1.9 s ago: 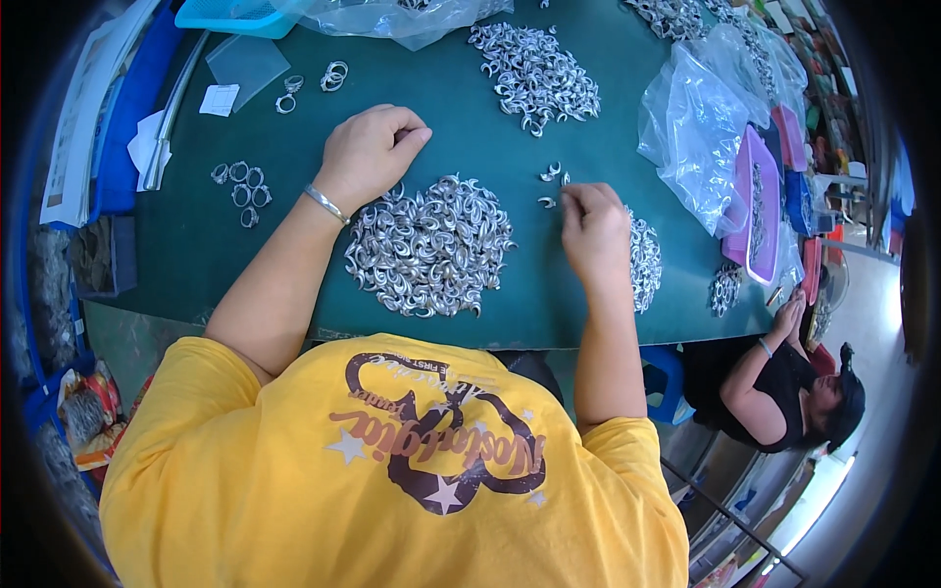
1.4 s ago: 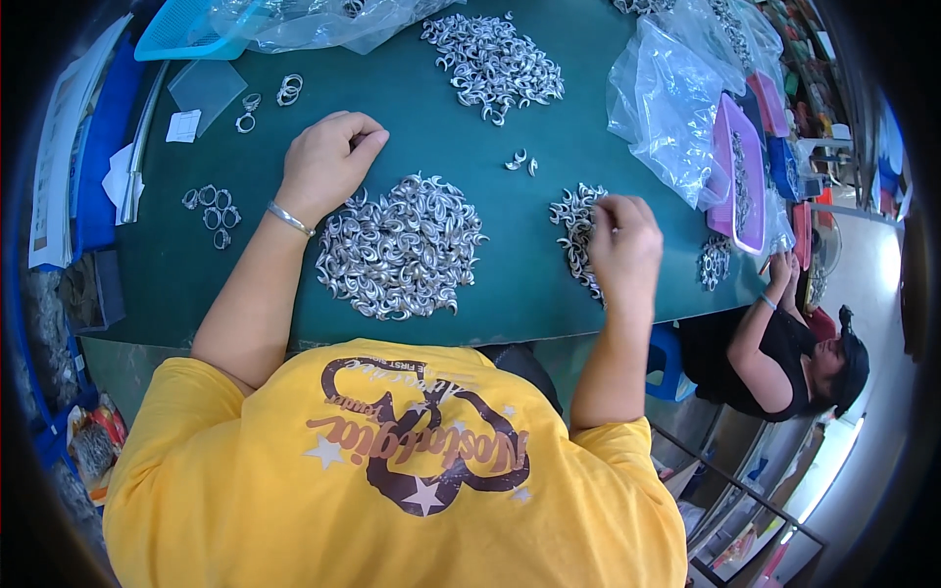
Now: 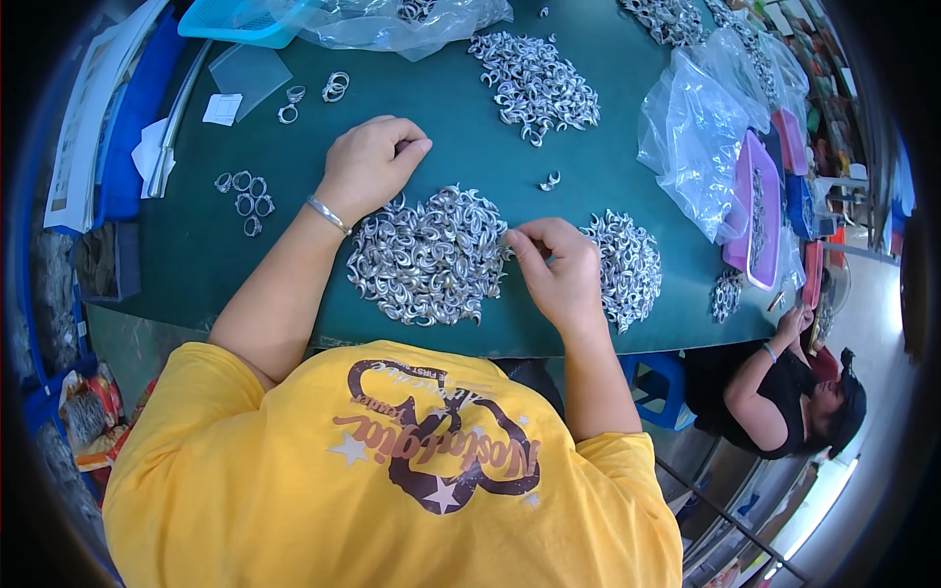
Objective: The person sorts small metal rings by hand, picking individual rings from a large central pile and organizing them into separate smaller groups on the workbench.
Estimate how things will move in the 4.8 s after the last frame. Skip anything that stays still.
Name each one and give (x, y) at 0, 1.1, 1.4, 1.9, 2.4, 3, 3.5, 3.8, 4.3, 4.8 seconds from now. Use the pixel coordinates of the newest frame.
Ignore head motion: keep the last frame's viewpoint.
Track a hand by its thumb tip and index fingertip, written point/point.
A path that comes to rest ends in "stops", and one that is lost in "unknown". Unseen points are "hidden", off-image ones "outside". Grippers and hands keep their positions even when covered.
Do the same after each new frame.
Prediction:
right hand: (528, 233)/(530, 228) (640, 238)/(641, 236) (563, 186)/(562, 178) (563, 180)/(564, 173) (582, 188)/(582, 181) (517, 132)/(499, 116) (590, 184)/(584, 168) (565, 201)/(564, 192) (539, 212)/(542, 207) (546, 202)/(544, 196)

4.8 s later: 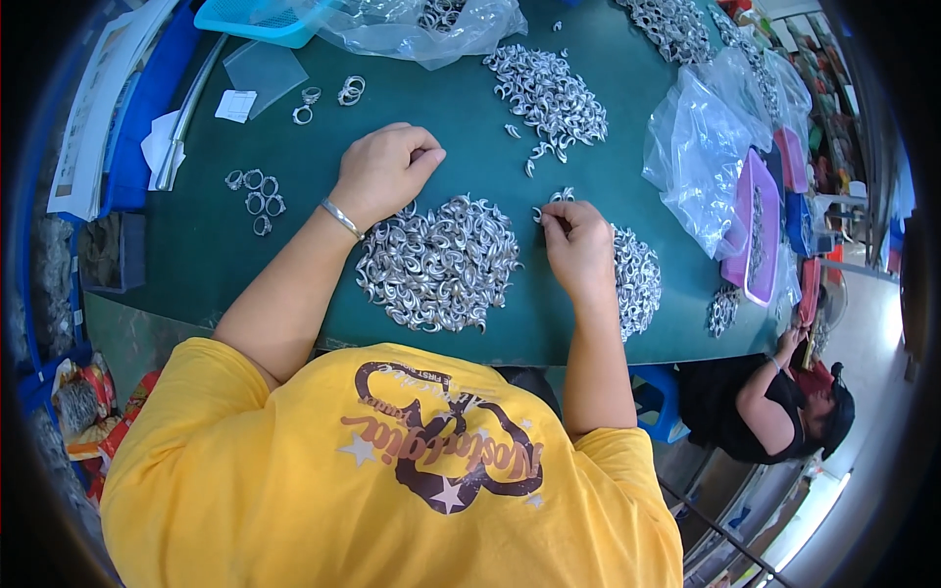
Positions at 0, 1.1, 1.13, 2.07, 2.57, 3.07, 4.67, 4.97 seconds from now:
right hand: (552, 214)/(550, 208) (572, 210)/(572, 203) (577, 210)/(577, 203) (584, 205)/(583, 195) (531, 221)/(527, 212) (580, 203)/(579, 197) (544, 188)/(550, 180) (541, 186)/(542, 182)

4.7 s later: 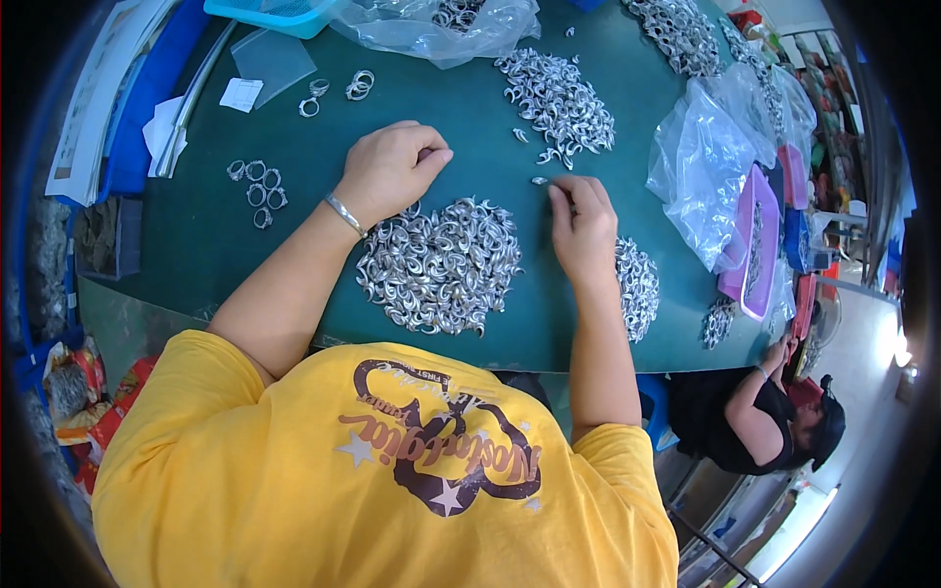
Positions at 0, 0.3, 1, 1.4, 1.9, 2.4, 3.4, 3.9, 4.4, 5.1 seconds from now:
small curved silver ring piece: (520, 135) (520, 135) (520, 135) (514, 144) (517, 197) hidden hidden hidden hidden hidden
small curved silver ring piece: hidden hidden hidden hidden hidden hidden (532, 209) (532, 209) (528, 211) (522, 232)
right hand: (547, 193)/(553, 186) (543, 191)/(545, 187) (532, 199)/(534, 192) (531, 158)/(518, 151) (525, 198)/(525, 194) (579, 194)/(571, 174) (555, 208)/(562, 204) (555, 218)/(561, 215) (535, 217)/(532, 206) (555, 228)/(556, 223)

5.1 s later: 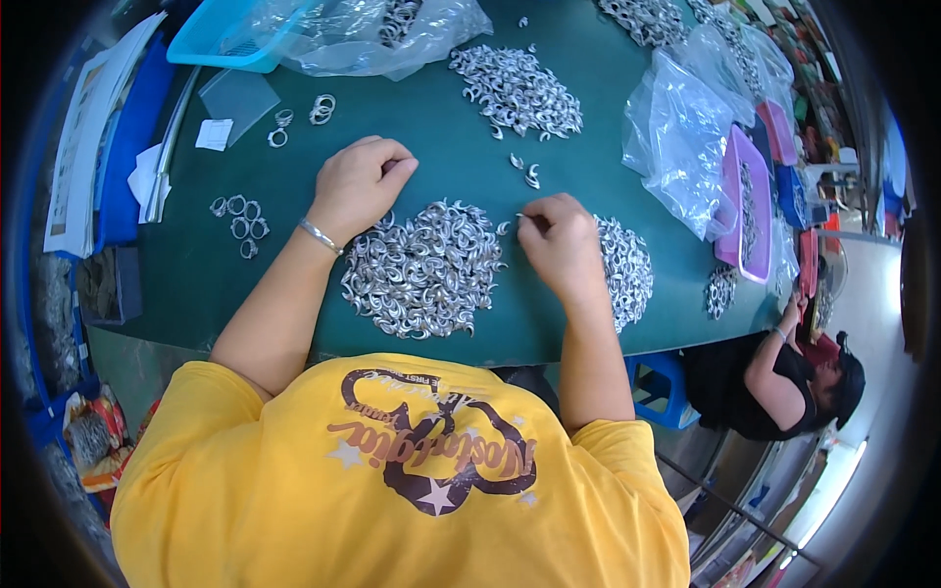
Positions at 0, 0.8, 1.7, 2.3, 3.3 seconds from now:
right hand: (535, 219)/(536, 214) (537, 188)/(539, 182) (512, 223)/(518, 219) (552, 177)/(553, 168) (525, 181)/(524, 174)

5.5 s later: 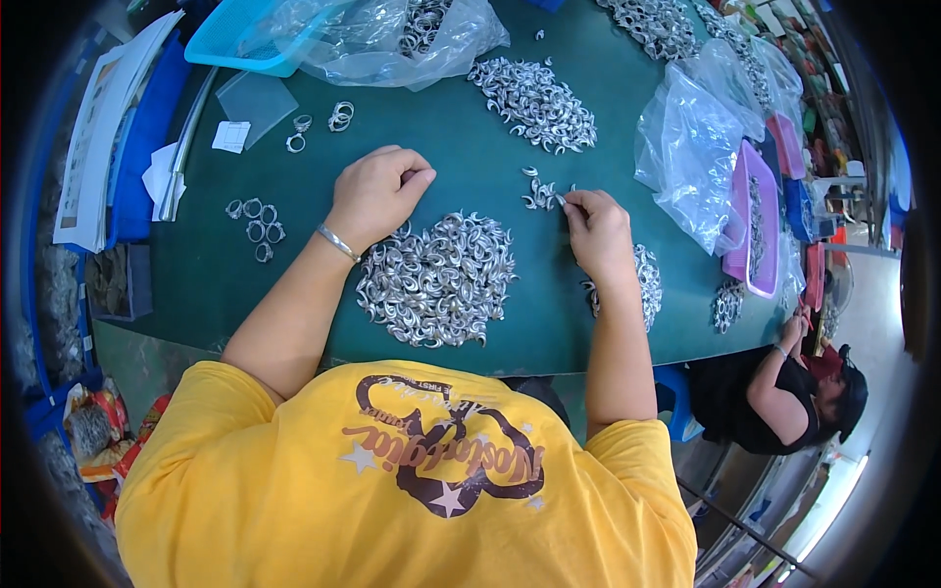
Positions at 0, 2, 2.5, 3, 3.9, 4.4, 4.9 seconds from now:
small curved silver ring piece: hidden hidden hidden (552, 203) outside hidden hidden
right hand: (569, 208)/(568, 199) (600, 198)/(600, 193) (595, 220)/(586, 213) (557, 206)/(562, 200) outside (572, 136)/(563, 128) (576, 189)/(580, 186)

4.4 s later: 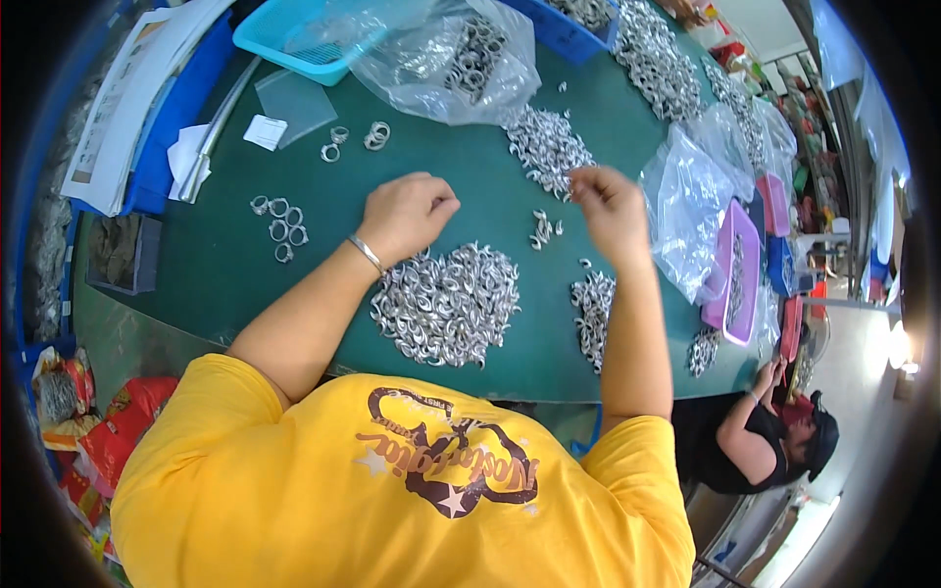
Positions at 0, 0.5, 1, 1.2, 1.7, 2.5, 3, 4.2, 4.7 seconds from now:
right hand: (580, 185)/(572, 177) (575, 233)/(578, 230) (558, 244)/(561, 242) (571, 241)/(574, 233) (564, 264)/(563, 259) (541, 278)/(545, 275) (528, 250)/(528, 244) (516, 295)/(514, 287) (531, 258)/(534, 247)

